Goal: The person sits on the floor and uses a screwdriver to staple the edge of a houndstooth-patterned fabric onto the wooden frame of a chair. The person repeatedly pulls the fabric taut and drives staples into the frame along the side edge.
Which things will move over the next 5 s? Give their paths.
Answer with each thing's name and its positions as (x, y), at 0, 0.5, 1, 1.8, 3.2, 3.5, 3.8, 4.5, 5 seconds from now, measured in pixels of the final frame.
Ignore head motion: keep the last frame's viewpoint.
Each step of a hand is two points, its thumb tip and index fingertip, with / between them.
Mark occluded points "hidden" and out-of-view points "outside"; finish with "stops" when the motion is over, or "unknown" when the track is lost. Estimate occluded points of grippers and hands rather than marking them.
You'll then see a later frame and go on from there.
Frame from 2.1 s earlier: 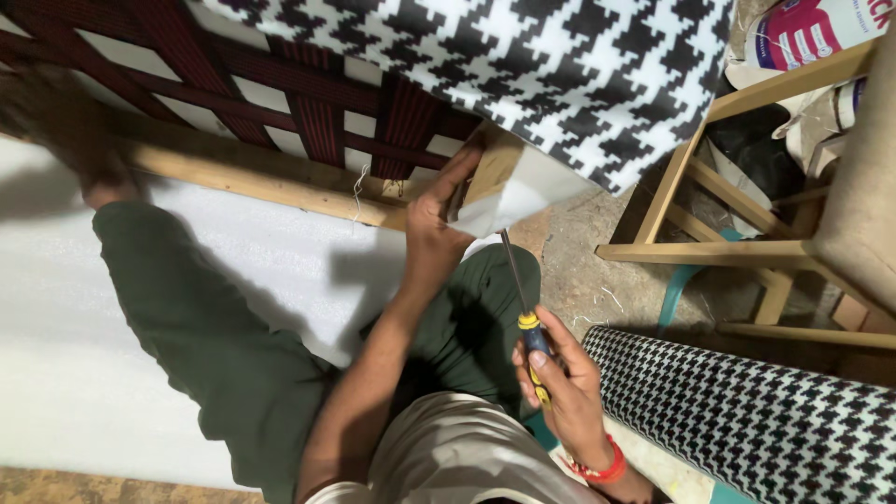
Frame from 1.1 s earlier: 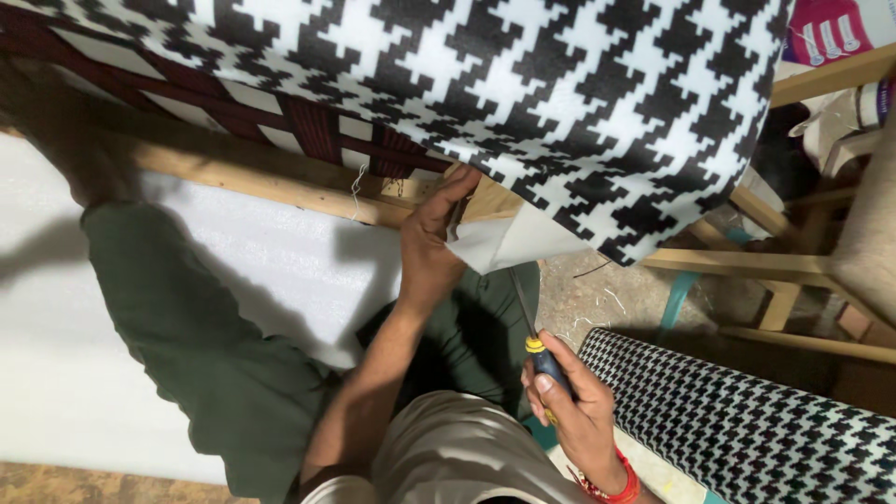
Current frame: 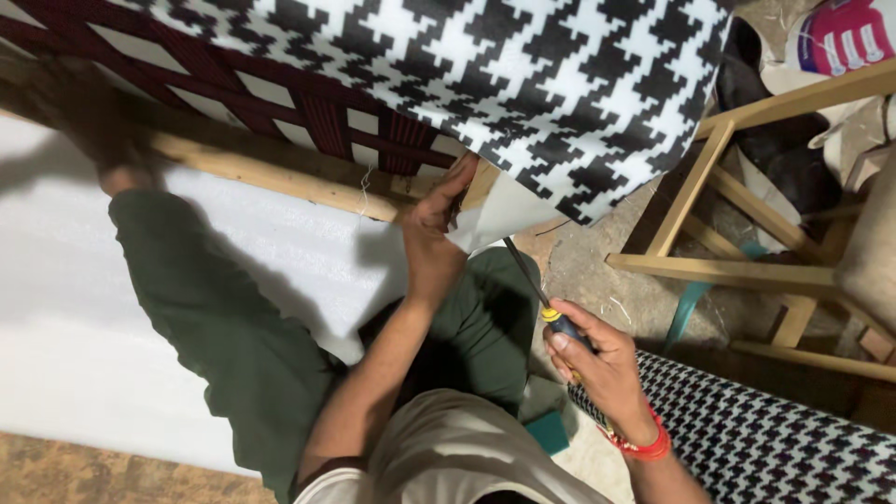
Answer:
yellow and dark blue screwdriver: (550, 314) (566, 317) (536, 322) (508, 331) (514, 333) (504, 316) (498, 298) (504, 284) (513, 253)
houndstooth fabric with white backing: (546, 98) (567, 124) (564, 109) (566, 120) (558, 143) (541, 141) (541, 140) (545, 124) (541, 102)
wooden chair frame with red webbing: (266, 119) (281, 129) (283, 119) (283, 123) (280, 149) (273, 156) (269, 151) (268, 131) (266, 110)
left hand: (492, 214)/(473, 162) (490, 227)/(475, 176) (498, 223)/(477, 168) (499, 235)/(481, 178) (487, 241)/(475, 198) (483, 237)/(469, 204) (484, 237)/(469, 196) (483, 231)/(468, 184) (491, 221)/(471, 170)
right hand: (557, 341)/(553, 300) (568, 341)/(568, 307) (541, 351)/(543, 316) (511, 352)/(514, 316) (513, 359)/(522, 326) (509, 334)/(510, 303) (511, 313)/(505, 284) (521, 284)/(498, 304) (519, 262)/(508, 261)

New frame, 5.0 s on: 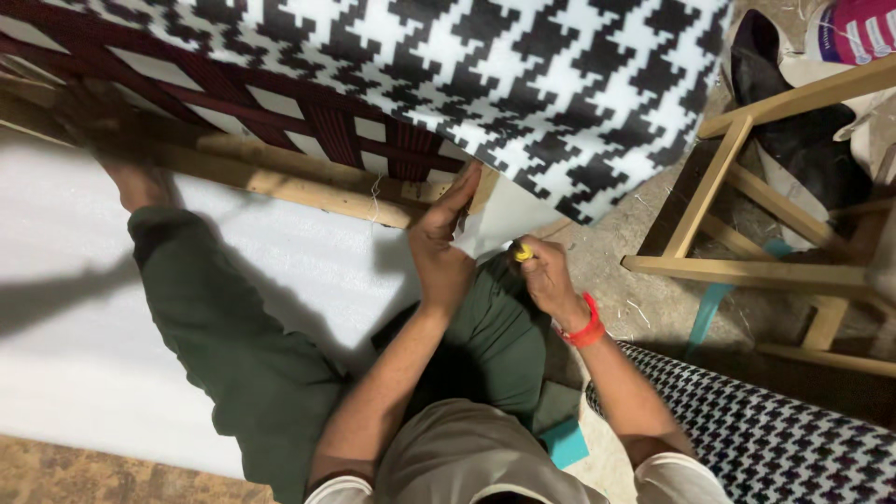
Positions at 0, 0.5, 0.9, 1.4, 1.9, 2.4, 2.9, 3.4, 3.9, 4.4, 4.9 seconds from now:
yellow and dark blue screwdriver: (522, 252) (534, 228) (507, 241) (441, 355) outside (475, 470) (533, 346) (478, 294) (475, 286) (474, 296) (471, 304)
houndstooth fabric with white backing: (546, 98) (513, 85) (478, 189) (489, 375) (489, 375) (489, 375) (489, 375) (485, 193) (489, 174) (495, 162) (483, 136)
wooden chair frame with red webbing: (273, 115) (238, 103) (229, 109) stops
left hand: (498, 220)/(477, 169) (456, 198)/(462, 166) (452, 183)/(445, 156) (375, 369)/(370, 325) outside (183, 394)/(131, 395) (422, 343)/(422, 304) (435, 183)/(435, 184) (439, 192)/(439, 191) (450, 200)/(445, 190) (438, 183)/(444, 159)
right hand: (528, 261)/(517, 261) (527, 237)/(533, 222) (513, 228)/(500, 275) (446, 339)/(454, 378) outside outside/(487, 458) (539, 390)/(550, 333) (479, 325)/(487, 284) (480, 315)/(481, 276) (474, 330)/(485, 293) (470, 337)/(481, 299)

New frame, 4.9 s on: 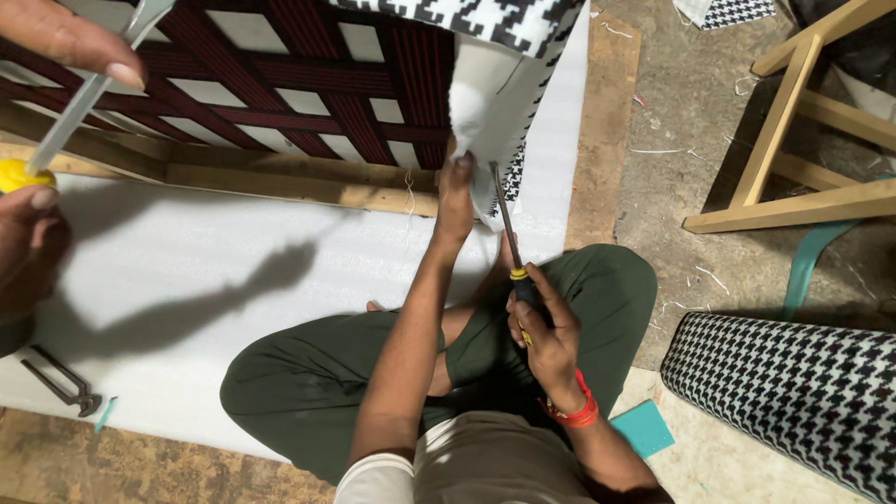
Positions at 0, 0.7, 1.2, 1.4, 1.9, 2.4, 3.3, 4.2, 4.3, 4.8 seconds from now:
yellow and dark blue screwdriver: (518, 273) (518, 274) (511, 278) (509, 279) (507, 283) (507, 268) (525, 260) (537, 252) (541, 251) (553, 258)
left hand: (471, 160)/(476, 138) (455, 146)/(466, 156) (456, 144)/(458, 174) (484, 185)/(475, 150) (499, 188)/(488, 151) (495, 184)/(488, 153) (499, 190)/(485, 157) (503, 192)/(490, 153) (503, 193)/(491, 158) (507, 191)/(487, 173)
right hand: (520, 308)/(528, 267) (520, 308)/(528, 267) (514, 313)/(524, 275) (511, 314)/(522, 276) (504, 317)/(516, 280) (510, 292)/(512, 247) (523, 274)/(509, 255) (537, 264)/(517, 246) (541, 267)/(519, 250) (558, 271)/(532, 262)

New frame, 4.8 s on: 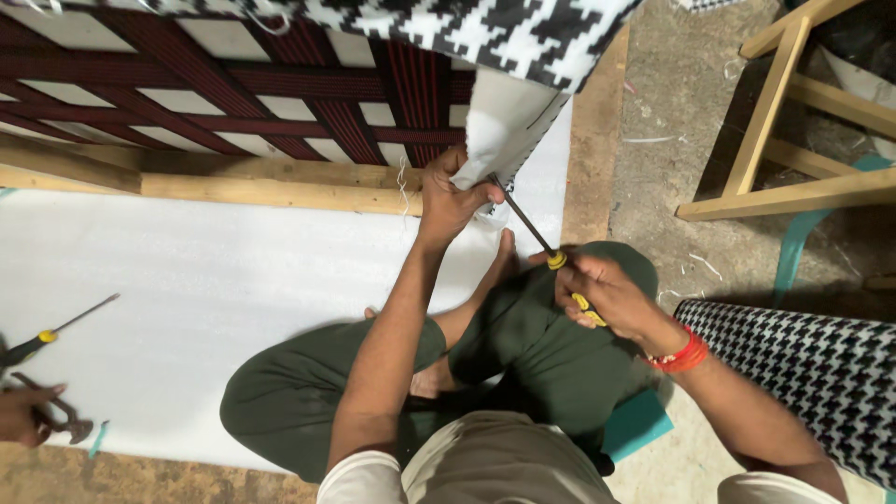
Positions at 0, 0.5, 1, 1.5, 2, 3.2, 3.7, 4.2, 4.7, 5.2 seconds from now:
yellow and dark blue screwdriver: (556, 259) (557, 270) (564, 230) (567, 202) (558, 164) (558, 205) (561, 196) (566, 149) (583, 239) (561, 258)
houndstooth fabric with white backing: (511, 105) (519, 110) (513, 92) (506, 91) (508, 79) (509, 91) (514, 88) (511, 75) (513, 92) (511, 96)
left hand: (506, 193)/(485, 175) (508, 197)/(480, 185) (506, 180)/(477, 178) (506, 178)/(475, 176) (507, 177)/(481, 159) (482, 181)/(477, 180) (507, 189)/(499, 184) (521, 174)/(524, 174) (506, 177)/(498, 169) (480, 154)/(488, 161)
right hand: (562, 273)/(534, 263) (565, 280)/(536, 271) (563, 245)/(544, 233) (563, 220)/(557, 213) (546, 167)/(566, 149) (552, 219)/(567, 223) (560, 207)/(566, 195) (548, 145)/(560, 144) (560, 245)/(565, 241) (557, 279)/(562, 252)

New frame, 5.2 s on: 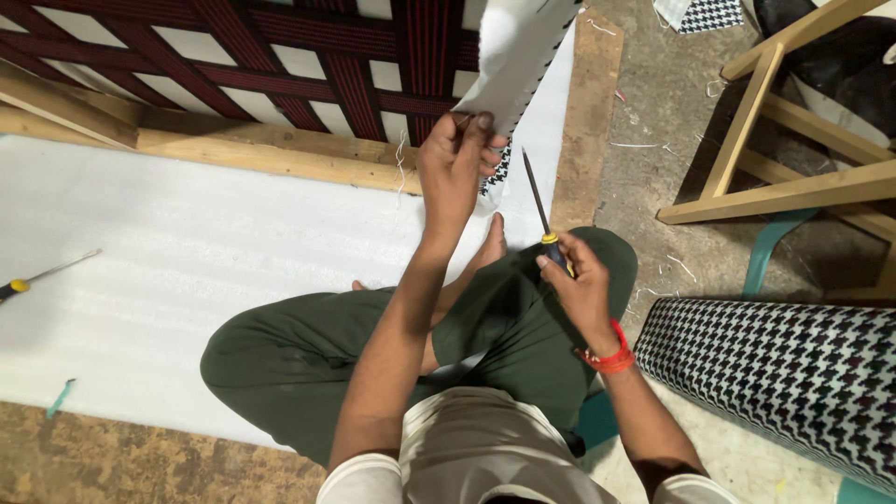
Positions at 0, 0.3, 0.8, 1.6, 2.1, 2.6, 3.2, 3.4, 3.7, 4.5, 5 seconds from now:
yellow and dark blue screwdriver: (549, 239) (542, 261) (539, 263) (546, 242) (535, 240) (536, 245) (543, 247) (542, 251) (559, 247) (538, 244) (525, 249)
houndstooth fabric with white backing: (515, 59) (516, 66) (524, 70) (524, 70) (531, 66) (543, 65) (547, 54) (552, 54) (579, 62) (537, 58) (543, 60)
wooden chair frame with red webbing: (256, 63) (256, 63) (256, 63) (256, 63) (256, 63) (270, 73) (276, 59) stops
left hand: (481, 120)/(488, 130) (471, 119)/(482, 129) (264, 297)/(263, 302) (483, 201)/(457, 162) (469, 160)/(475, 144) (482, 162)/(479, 148) (511, 171)/(484, 116) (509, 175)/(485, 108) (504, 165)/(483, 115) (508, 169)/(482, 115) (507, 172)/(484, 119)
right hand: (543, 258)/(550, 234) (549, 275)/(538, 258) (546, 294)/(547, 253) (549, 277)/(555, 235) (543, 270)/(543, 233) (547, 276)/(548, 238) (557, 279)/(556, 241) (558, 281)/(554, 244) (567, 271)/(567, 238) (546, 269)/(546, 236) (527, 273)/(531, 244)

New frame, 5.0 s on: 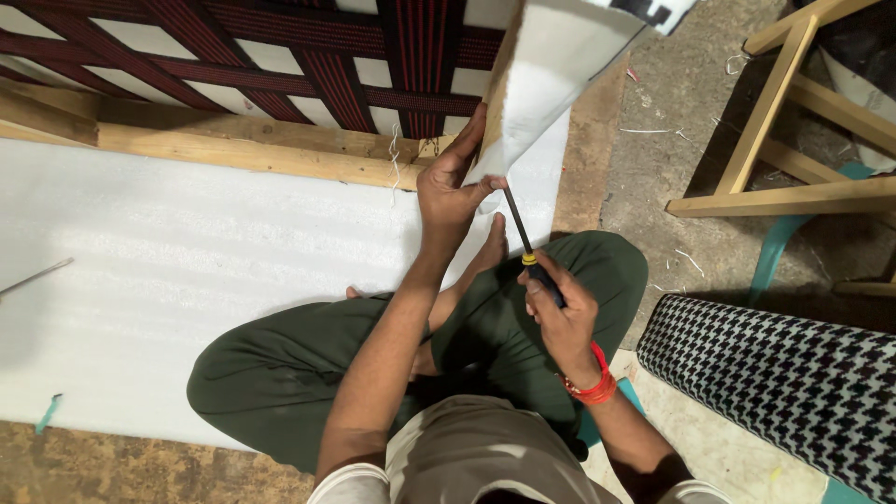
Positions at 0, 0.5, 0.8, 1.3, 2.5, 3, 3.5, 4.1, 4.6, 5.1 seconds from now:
yellow and dark blue screwdriver: (529, 259) (513, 262) (514, 245) (513, 249) (516, 244) (510, 245) (503, 238) (512, 230) (522, 226) (517, 217)
houndstooth fabric with white backing: (557, 63) (575, 62) (560, 57) (557, 48) (553, 67) (560, 74) (573, 67) (561, 52) (566, 57) (560, 60)
left hand: (511, 181)/(484, 118) (505, 182)/(485, 127) (505, 171)/(486, 125) (503, 166)/(485, 130) (473, 173)/(477, 142) (476, 173)/(478, 150) (471, 175)/(481, 150) (476, 159)/(479, 143) (478, 163)/(482, 144) (477, 168)/(480, 148)
right hand: (531, 285)/(535, 253) (512, 281)/(517, 251) (511, 266)/(517, 236) (512, 268)/(515, 239) (516, 263)/(519, 235) (509, 254)/(502, 234) (498, 238)/(489, 253) (510, 235)/(500, 246) (517, 232)/(514, 240) (511, 220)/(511, 236)

